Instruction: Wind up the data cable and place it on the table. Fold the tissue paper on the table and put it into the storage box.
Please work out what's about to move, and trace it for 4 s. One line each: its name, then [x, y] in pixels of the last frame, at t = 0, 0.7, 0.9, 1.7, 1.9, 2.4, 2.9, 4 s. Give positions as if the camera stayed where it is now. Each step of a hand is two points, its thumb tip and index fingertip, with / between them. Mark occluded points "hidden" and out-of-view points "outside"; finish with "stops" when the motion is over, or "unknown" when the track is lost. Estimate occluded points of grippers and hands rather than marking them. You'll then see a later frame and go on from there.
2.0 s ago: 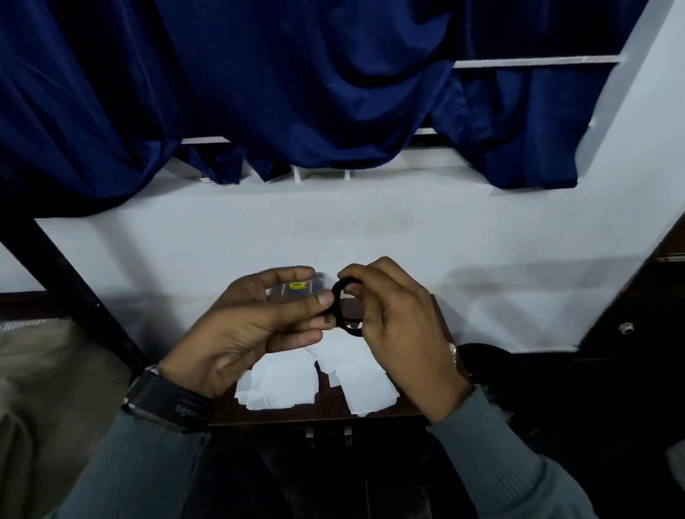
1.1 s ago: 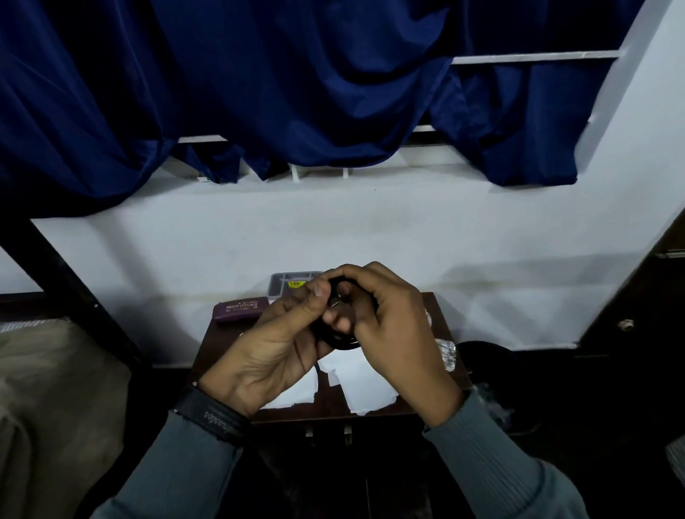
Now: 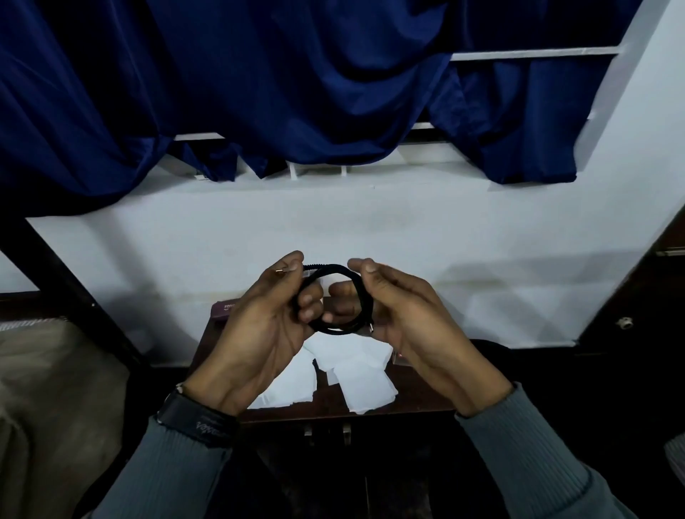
black coiled data cable: [333, 300] [356, 322] [362, 295] [345, 302] stops
white tissue bunch: [365, 384] [365, 384] [365, 384] [365, 384] [365, 384] [365, 384] [365, 384] [350, 353]
left hand: [300, 265]/[303, 263] [338, 332]/[307, 313] [318, 343]/[297, 329] [304, 354]/[304, 343] [299, 352]/[300, 342] [268, 353]/[275, 345] [323, 364]/[326, 356] [302, 347]/[306, 354]
right hand: [364, 269]/[342, 271] [366, 315]/[362, 312] [369, 290]/[366, 292] [348, 294]/[355, 296] [350, 294]/[359, 291] [361, 324]/[360, 317] [399, 405]/[401, 391] [351, 361]/[353, 355]

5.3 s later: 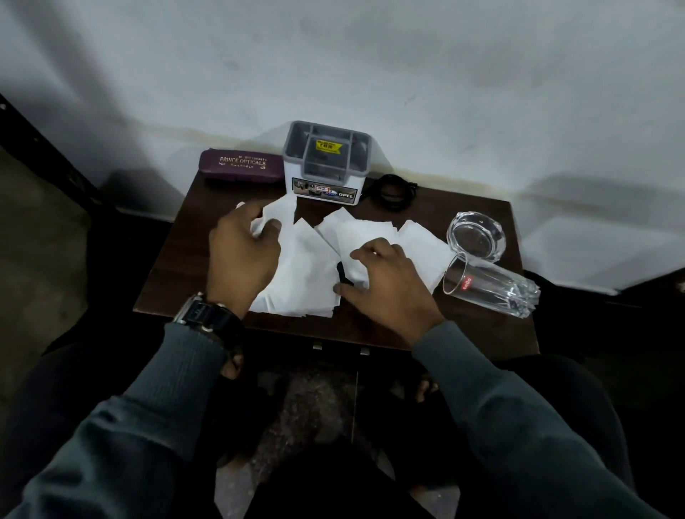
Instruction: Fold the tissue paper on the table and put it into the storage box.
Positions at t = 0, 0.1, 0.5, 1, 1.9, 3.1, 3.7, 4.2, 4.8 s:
white tissue sheet: [292, 244] [292, 243] [294, 244] [299, 245] [307, 250] [322, 255] [328, 268] [330, 256] hidden
white tissue bunch: [366, 246] [366, 246] [353, 239] [357, 236] [388, 242] [347, 244] [340, 246] [393, 198] [335, 259]
left hand: [273, 221]/[275, 212] [275, 222]/[279, 211] [282, 224]/[285, 215] [286, 226]/[292, 222] [298, 231]/[296, 220] [317, 225]/[330, 219] [338, 231]/[341, 224] [328, 244]/[327, 212] [306, 194]/[346, 214]
right hand: [339, 284]/[354, 255] [340, 277]/[356, 259] [373, 248]/[368, 257] [385, 242]/[378, 259] [405, 231]/[395, 232] [362, 230]/[355, 210] [361, 220]/[381, 179] [415, 188]/[435, 156] [351, 237]/[354, 201]

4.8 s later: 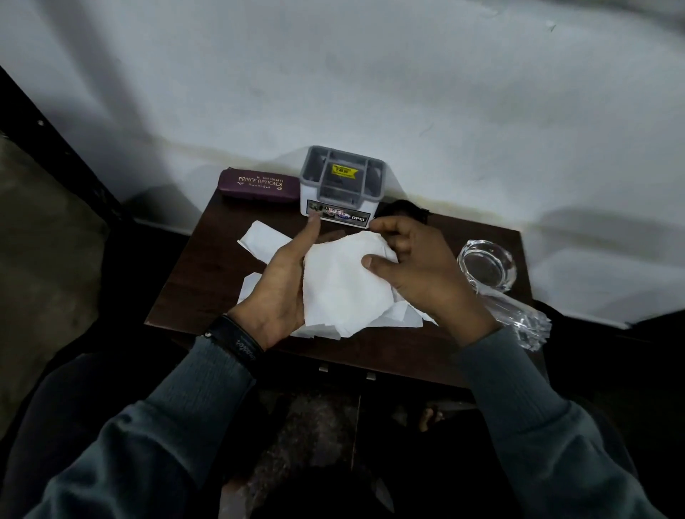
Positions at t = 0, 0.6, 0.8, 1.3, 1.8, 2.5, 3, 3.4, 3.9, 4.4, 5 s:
white tissue bunch: [347, 282] [342, 281] [350, 274] [352, 282] [368, 276] [368, 272] [356, 253] [400, 167] [385, 169] [380, 180] [377, 177]
left hand: [323, 219]/[360, 239] [343, 258]/[335, 235] [353, 276]/[338, 235] [354, 280]/[349, 239] [359, 283]/[347, 240] [341, 230]/[350, 249] [342, 249]/[330, 227] [324, 240]/[311, 228] [328, 236]/[316, 227] [322, 234]/[312, 224] [261, 220]/[249, 212]
right hand: [364, 262]/[368, 227] [362, 271]/[380, 243] [373, 260]/[378, 249] [377, 254]/[373, 247] [386, 272]/[390, 251] [404, 283]/[386, 268] [368, 250]/[373, 235] [408, 164]/[419, 145] [391, 167]/[398, 149] [370, 164]/[398, 168] [307, 284]/[325, 249]

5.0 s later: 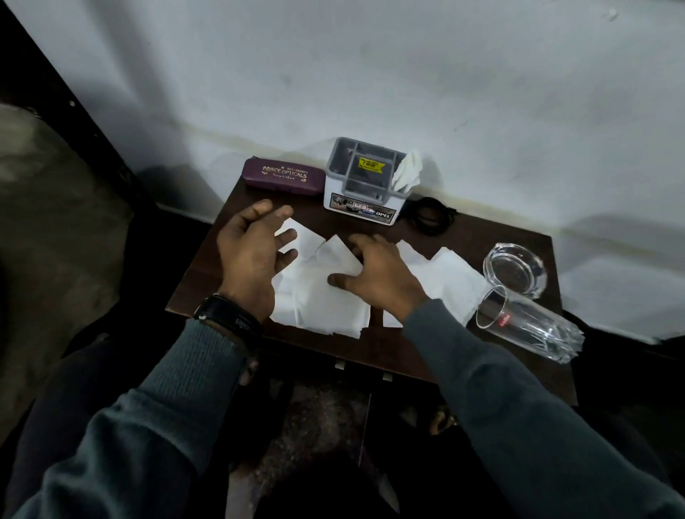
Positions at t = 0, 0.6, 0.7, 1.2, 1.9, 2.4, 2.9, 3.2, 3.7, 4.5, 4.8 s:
white tissue bunch: [332, 289] [391, 240] [389, 230] [361, 254] [370, 253] [350, 271] [324, 287] [325, 288] [335, 286] [350, 237] [351, 230]
left hand: [287, 211]/[275, 203] [310, 220]/[299, 211] [338, 233]/[325, 221] [349, 244]/[333, 227] [349, 241]/[348, 216] [323, 281]/[317, 251] [313, 304]/[297, 270] [318, 297]/[292, 263] [327, 282]/[297, 245] [339, 236]/[331, 207] [326, 222]/[322, 194]
right hand: [329, 280]/[348, 244] [391, 230]/[388, 234] [390, 232]/[387, 223] [354, 255]/[362, 233] [378, 238]/[360, 238] [367, 250]/[370, 242] [330, 281]/[331, 254] [329, 280]/[321, 242] [331, 281]/[337, 245] [380, 219]/[350, 232] [362, 235]/[337, 245]

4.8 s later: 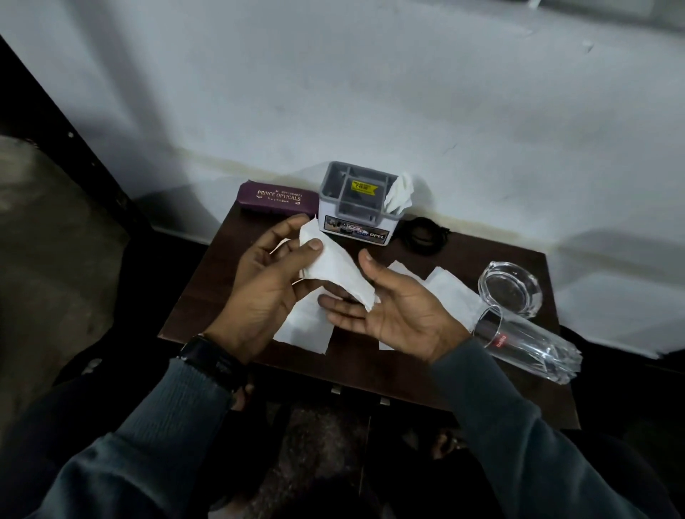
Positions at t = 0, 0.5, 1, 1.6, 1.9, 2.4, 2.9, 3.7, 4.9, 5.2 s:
white tissue bunch: [335, 264] [343, 276] [333, 273] [345, 276] [348, 276] [358, 282] [353, 265] [372, 151] [361, 168] [361, 168]
white tissue bunch: [306, 323] [306, 323] [306, 323] [306, 323] [306, 323] [306, 323] [306, 323] [306, 323] [292, 314] [299, 327]
left hand: [318, 247]/[314, 219] [329, 267]/[313, 242] [323, 263]/[307, 241] [330, 271]/[323, 247] [331, 272]/[327, 250] [330, 254]/[332, 258] [333, 264]/[319, 244] [294, 237]/[277, 228] [254, 244]/[239, 240] [278, 253]/[269, 246]
right hand: [354, 259]/[330, 269] [345, 272]/[354, 244] [354, 274]/[351, 248] [358, 268]/[359, 256] [358, 281]/[358, 263] [377, 294]/[367, 276] [361, 267]/[364, 247] [382, 149]/[370, 139] [321, 297]/[327, 277] [331, 309]/[332, 304]

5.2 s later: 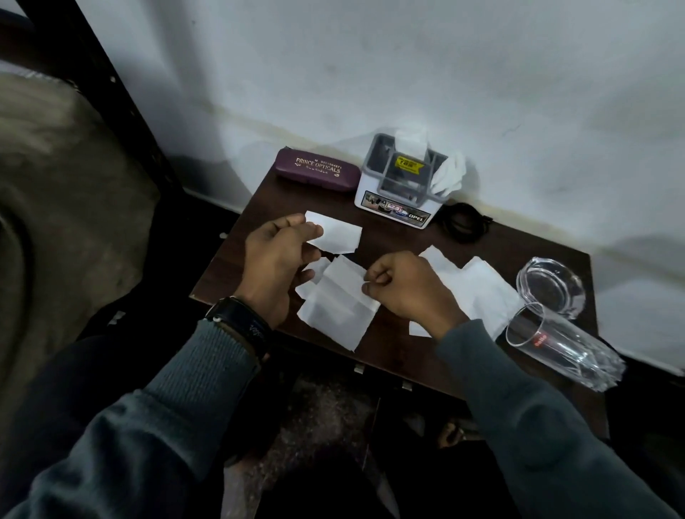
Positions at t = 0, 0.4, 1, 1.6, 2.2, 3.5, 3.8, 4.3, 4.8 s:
white tissue bunch: [339, 302] [342, 301] [341, 302] [363, 313] [400, 306] [393, 255] [382, 252] [260, 197] [321, 232]
small folded white tissue: [334, 233] [334, 233] [334, 233] [334, 233] [334, 233] [334, 233] [334, 233] [330, 229] [367, 227]
left hand: [319, 225]/[309, 216] [325, 237]/[320, 225] [318, 274]/[301, 250] [329, 280]/[321, 256] [369, 277]/[375, 250] [374, 250]/[366, 213] [370, 246]/[354, 216] [260, 204]/[235, 196] [322, 232]/[309, 222]
right hand: [363, 288]/[365, 283] [344, 315]/[347, 303] [354, 291]/[362, 286] [366, 301]/[369, 281] [407, 291]/[409, 283] [401, 249]/[387, 239] [390, 250]/[388, 233] [326, 245]/[327, 226] [374, 229]/[364, 230]

